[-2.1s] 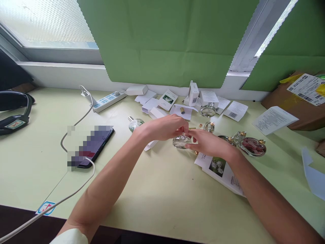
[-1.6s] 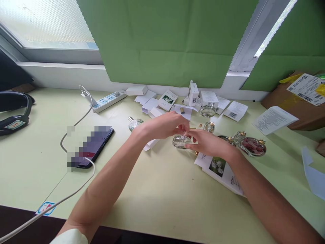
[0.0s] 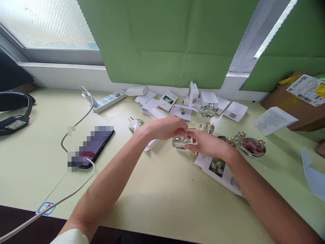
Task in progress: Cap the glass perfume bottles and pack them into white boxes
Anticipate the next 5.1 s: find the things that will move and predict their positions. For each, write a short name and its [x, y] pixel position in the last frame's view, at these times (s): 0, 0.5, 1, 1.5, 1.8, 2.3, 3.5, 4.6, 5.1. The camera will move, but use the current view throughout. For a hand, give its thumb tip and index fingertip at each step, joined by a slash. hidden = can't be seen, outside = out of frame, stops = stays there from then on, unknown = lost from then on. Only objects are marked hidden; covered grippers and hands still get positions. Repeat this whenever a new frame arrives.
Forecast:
clear bottle cap: [183, 134] [183, 133] [183, 133] [183, 133] [183, 133] [183, 133] [182, 121] hidden hidden
left hand: [184, 133]/[186, 138] [184, 134]/[184, 138] [187, 136]/[183, 138] [186, 136]/[183, 139] [186, 136]/[182, 139] [186, 135]/[183, 139] [177, 123]/[185, 119] [176, 126]/[181, 126] [177, 127]/[178, 130]

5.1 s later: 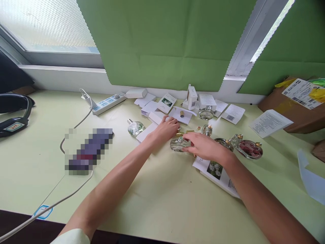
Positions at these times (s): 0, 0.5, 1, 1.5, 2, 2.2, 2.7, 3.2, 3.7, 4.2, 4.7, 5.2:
clear bottle cap: hidden hidden [180, 120] [181, 132] [181, 135] stops
left hand: [176, 129]/[177, 132] [176, 126]/[177, 127] [181, 122]/[185, 119] [185, 136]/[184, 131] [183, 142]/[183, 138] [186, 142]/[184, 139] [185, 136]/[182, 140] [184, 136]/[184, 139] [184, 136]/[183, 139] stops

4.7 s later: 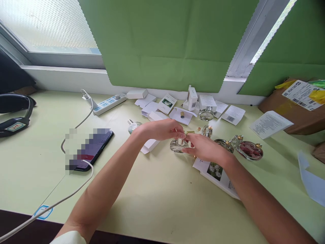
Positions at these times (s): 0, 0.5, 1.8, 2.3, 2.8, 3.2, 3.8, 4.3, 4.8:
left hand: [184, 136]/[182, 140] [183, 137]/[181, 141] [184, 138]/[181, 141] [187, 138]/[181, 142] [187, 137]/[177, 140] [186, 137]/[178, 140] [185, 136]/[178, 140] [178, 125]/[182, 118] [178, 127]/[180, 128]

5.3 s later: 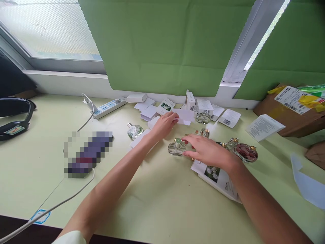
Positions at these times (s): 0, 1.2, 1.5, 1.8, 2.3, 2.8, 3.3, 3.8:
plain white open box: [183, 117] [199, 105] [206, 108] [208, 109] [209, 110] [210, 113] [227, 112] [230, 111]
left hand: [177, 120]/[179, 121] [181, 101]/[184, 100] [186, 105]/[192, 103] [190, 106]/[196, 103] [194, 110]/[195, 100] [195, 113]/[198, 101] [198, 120]/[203, 115] [228, 206]/[237, 190]
right hand: [185, 151]/[182, 144] [212, 122]/[215, 107] [212, 122]/[210, 107] [213, 121]/[211, 104] [213, 122]/[211, 110] [211, 125]/[208, 109] [218, 118]/[223, 99] [221, 118]/[227, 97]

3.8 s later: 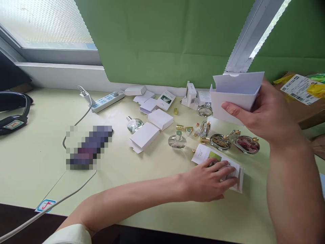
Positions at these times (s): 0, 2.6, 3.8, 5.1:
plain white open box: [234, 99] [239, 117] stops
white box with white blossoms on green picture: [217, 165] [216, 161] [214, 162] [162, 105]
white box with orange flower picture: [232, 108] [232, 108] [226, 109] [248, 78]
white printed leaflet: hidden [271, 116] [267, 102] [267, 102]
left hand: [228, 196]/[237, 180] [233, 196]/[241, 187] [229, 210]/[250, 187] [168, 111]/[169, 97]
right hand: [224, 107]/[232, 84] [273, 116]/[287, 111] [217, 96]/[219, 94] [275, 67]/[256, 72]

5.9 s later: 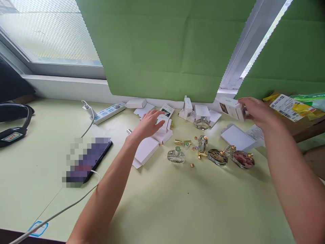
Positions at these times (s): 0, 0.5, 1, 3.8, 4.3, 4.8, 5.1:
white box with white blossoms on green picture: [164, 123] [163, 123] [163, 124] [157, 124] stops
white box with orange flower picture: [232, 113] [229, 119] stops
white box with red picture: [202, 111] [201, 109] [216, 97] [183, 128] stops
white box with white flower on dark picture: [187, 107] [187, 107] [187, 107] [184, 114] [194, 106] [194, 112] [192, 109]
small white box: [148, 118] [148, 118] [148, 118] [147, 114] [147, 113] [145, 114] [149, 105]
left hand: [165, 121]/[166, 115] [165, 121]/[166, 115] [166, 117]/[168, 110] [148, 118]/[144, 112] [147, 119]/[144, 112] [146, 119]/[140, 113] [148, 114]/[144, 106]

